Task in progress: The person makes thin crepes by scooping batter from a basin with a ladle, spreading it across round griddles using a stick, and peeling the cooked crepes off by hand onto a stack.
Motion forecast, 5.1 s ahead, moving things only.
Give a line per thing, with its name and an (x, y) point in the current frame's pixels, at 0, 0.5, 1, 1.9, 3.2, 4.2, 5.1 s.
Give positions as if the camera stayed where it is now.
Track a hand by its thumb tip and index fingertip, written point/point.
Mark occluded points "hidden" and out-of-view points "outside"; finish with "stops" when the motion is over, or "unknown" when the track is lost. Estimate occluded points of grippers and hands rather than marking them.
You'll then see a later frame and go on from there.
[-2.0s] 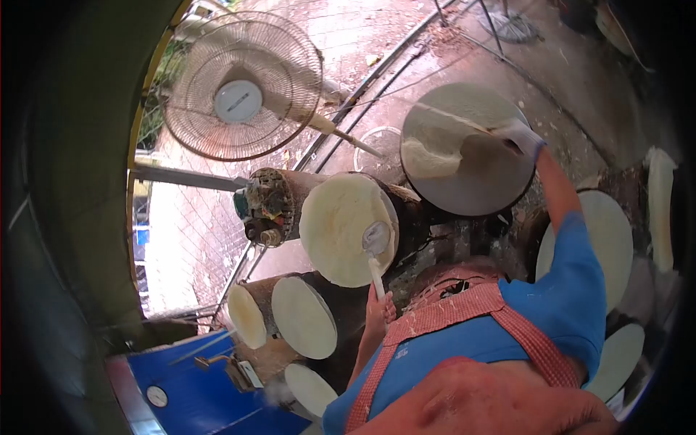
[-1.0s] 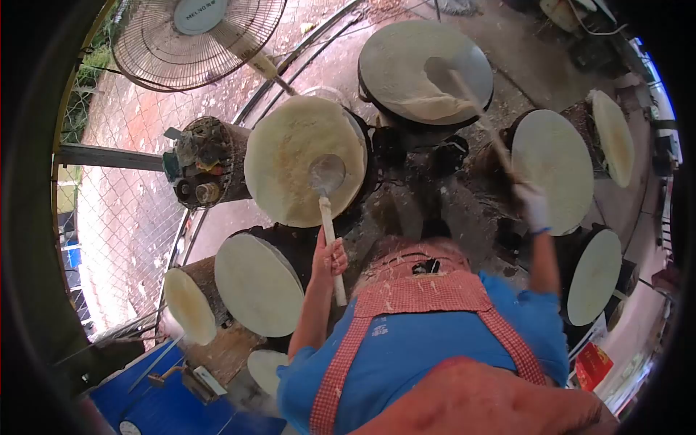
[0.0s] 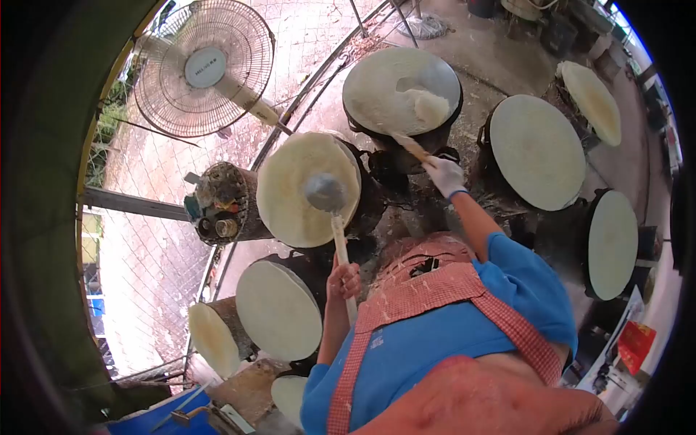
metal ladle with pale handle: (337, 231) (347, 221) (357, 215) (342, 214) (356, 209) (368, 348) (380, 330)
long wooden spreading stick: (400, 138) (452, 118) (442, 72) (449, 85) (376, 147) (330, 130) (363, 69)
thin round crepe: (308, 189) (308, 189) (308, 189) (308, 189) (308, 189) (308, 189) (373, 176)
left hand: (343, 266)/(343, 243) (350, 254)/(351, 250) (360, 238)/(358, 227) (343, 228)/(342, 240) (360, 214)/(366, 207) (377, 359)/(377, 350) (382, 341)/(384, 350)
right hand: (428, 162)/(432, 157) (465, 147)/(466, 145) (452, 85)/(455, 87) (462, 102)/(464, 103) (423, 181)/(424, 164) (346, 172)/(351, 174) (414, 136)/(416, 133)

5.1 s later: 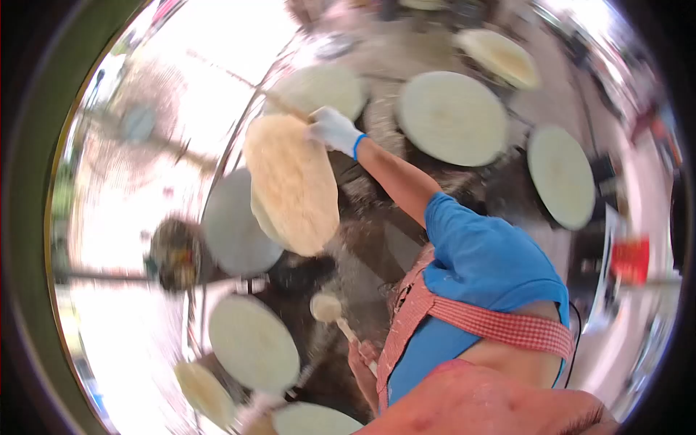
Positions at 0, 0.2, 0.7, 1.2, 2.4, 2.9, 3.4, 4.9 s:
metal ladle with pale handle: (346, 330) (358, 291) (405, 198) (409, 210) (448, 416) (440, 410) outside (228, 223)
long wooden spreading stick: (259, 90) (421, 25) (487, 20) (469, 45) (419, 432) (415, 419) outside (254, 188)
thin round crepe: (291, 183) (412, 106) (519, 37) (497, 57) stops
left hand: (351, 340)/(357, 349) (361, 301)/(363, 314) (401, 214)/(410, 206) (411, 223)/(417, 228) (453, 409)/(449, 408) (438, 409)/(439, 407) outside (242, 225)/(230, 228)
right hand: (314, 134)/(317, 132) (448, 63)/(446, 64) (514, 28)/(514, 26) (494, 66)/(496, 61) (399, 430)/(392, 427) (406, 415)/(394, 411) outside (303, 176)/(294, 169)

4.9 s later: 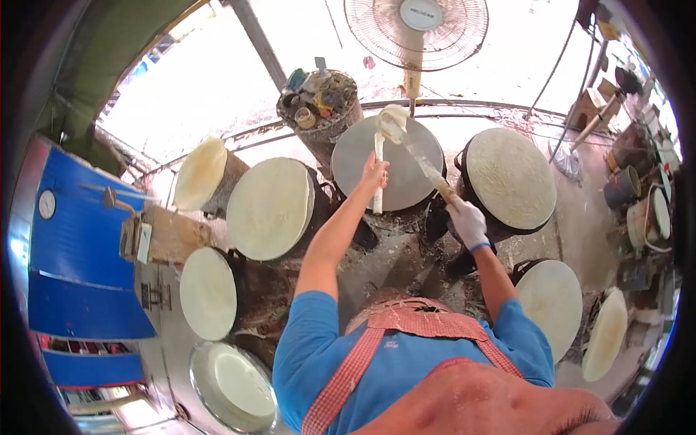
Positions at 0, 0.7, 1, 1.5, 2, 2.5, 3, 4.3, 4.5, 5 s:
metal ladle with pale handle: (380, 149) (333, 176) (321, 224) (318, 225) (325, 252) (324, 265) (319, 274) (297, 308) (292, 313) (291, 318)
long wooden spreading stick: (425, 165) (387, 141) (387, 153) (397, 147) (400, 140) (386, 160) (389, 170) (358, 211) (406, 220) (405, 199)
left hand: (384, 164)/(375, 152) (336, 187)/(327, 165) (323, 243)/(316, 222) (324, 248)/(314, 226) (334, 277)/(319, 259) (337, 285)/(319, 271) (335, 292)/(316, 281) (303, 330)/(295, 309) (295, 339)/(289, 319) (294, 340)/(296, 328)
right hand: (455, 210)/(457, 197) (411, 175)/(413, 173) (402, 189)/(404, 186) (427, 179)/(424, 177) (429, 163)/(425, 164) (426, 168)/(423, 169) (434, 164)/(430, 168) (389, 255)/(392, 250) (412, 255)/(416, 248) (404, 228)/(409, 226)

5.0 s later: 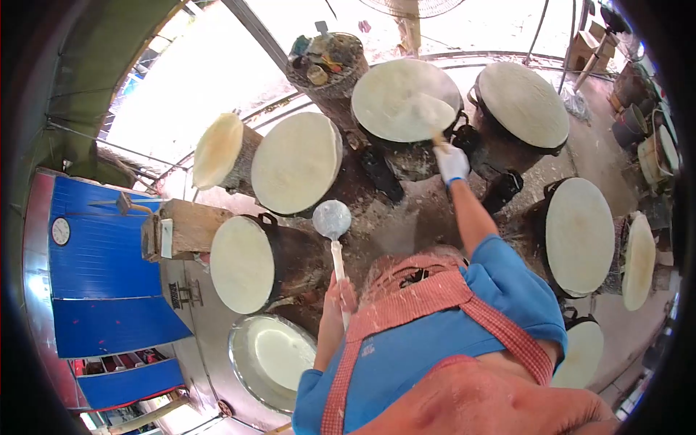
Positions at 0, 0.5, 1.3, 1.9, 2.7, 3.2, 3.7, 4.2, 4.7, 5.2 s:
metal ladle with pale handle: (337, 258) (356, 242) (369, 228) (349, 222) (402, 129) (404, 190) (475, 265) (569, 231) (563, 217) (515, 226)
long wooden spreading stick: (431, 126) (413, 145) (434, 93) (456, 89) (433, 138) (454, 173) (554, 308) (572, 276) (568, 272) (550, 256)
left hand: (343, 281)/(343, 269) (361, 268)/(361, 258) (372, 243)/(375, 250) (351, 232)/(348, 240) (407, 130)/(402, 134) (401, 187)/(400, 195) (471, 262)/(478, 267) (570, 236)/(563, 236) (561, 218)/(556, 219) (505, 225)/(513, 231)
right hand: (435, 153)/(439, 152) (444, 166)/(447, 163) (447, 120)/(446, 116) (467, 124)/(467, 121) (453, 164)/(456, 159) (470, 221)/(480, 211) (529, 346)/(528, 345) (550, 312)/(553, 307) (551, 303)/(552, 303) (533, 297)/(535, 292)

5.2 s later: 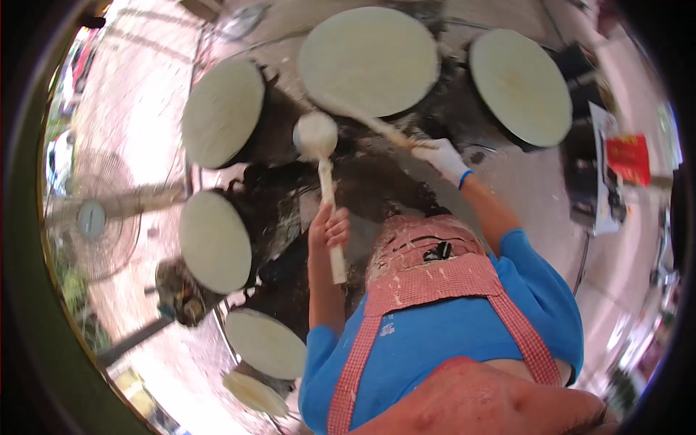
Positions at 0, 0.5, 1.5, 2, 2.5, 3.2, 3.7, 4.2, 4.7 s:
metal ladle with pale handle: (326, 190) (424, 207) (508, 102) (471, 120) (405, 178) (387, 339) (314, 385) (305, 379) (316, 382)
long wooden spreading stick: (375, 124) (492, 111) (529, 131) (524, 122) (460, 113) (280, 294) (269, 324) (277, 343) (300, 358)
left hand: (324, 203)/(331, 195) (418, 214)/(432, 209) (510, 99)/(506, 104) (460, 132)/(478, 133) (408, 202)/(407, 188) (392, 334)/(391, 332) (316, 383)/(325, 381) (305, 376)/(308, 375) (313, 380)/(319, 379)
right hand: (421, 154)/(416, 146) (515, 173)/(521, 170) (538, 169)/(539, 165) (536, 165)/(535, 161) (512, 177)/(507, 167) (316, 264)/(309, 254) (292, 299)/(282, 293) (290, 326)/(285, 320) (311, 339)/(311, 334)

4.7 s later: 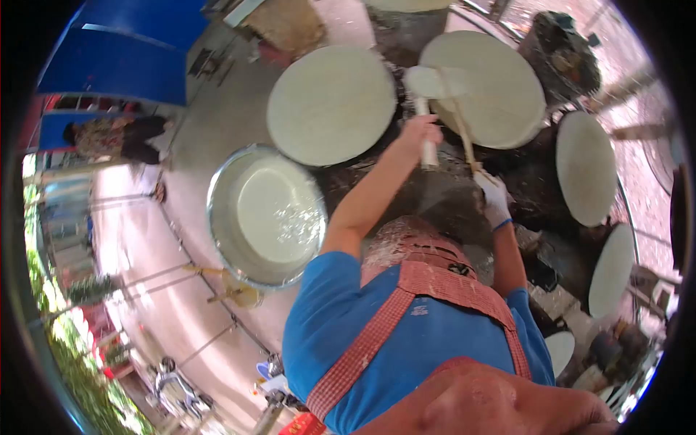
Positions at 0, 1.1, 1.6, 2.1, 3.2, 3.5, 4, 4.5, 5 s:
metal ladle with pale handle: (424, 114) (406, 262) (398, 249) (470, 330) (476, 331) (493, 316) (509, 321) (522, 350) (522, 353)
long wooden spreading stick: (461, 125) (456, 190) (470, 258) (466, 411) (533, 344) (566, 356) (568, 429) outside outside
thin round crepe: (559, 352) (559, 352) (559, 352) (559, 352) (537, 368) (545, 373) (553, 402) (528, 431) (527, 421)
left hand: (431, 116)/(426, 124) (403, 271)/(408, 266) (379, 258)/(387, 259) (462, 326)/(465, 334) (473, 330)/(474, 334) (487, 313)/(488, 320) (504, 321)/(504, 322) (517, 349)/(515, 352) (517, 354)/(517, 356)
right hand: (481, 177)/(478, 174) (498, 231)/(497, 222) (470, 300)/(478, 291) (437, 408)/(436, 410) (512, 371)/(519, 375) (538, 392)/(537, 392) (552, 433)/(548, 434) outside (497, 434)/(489, 433)

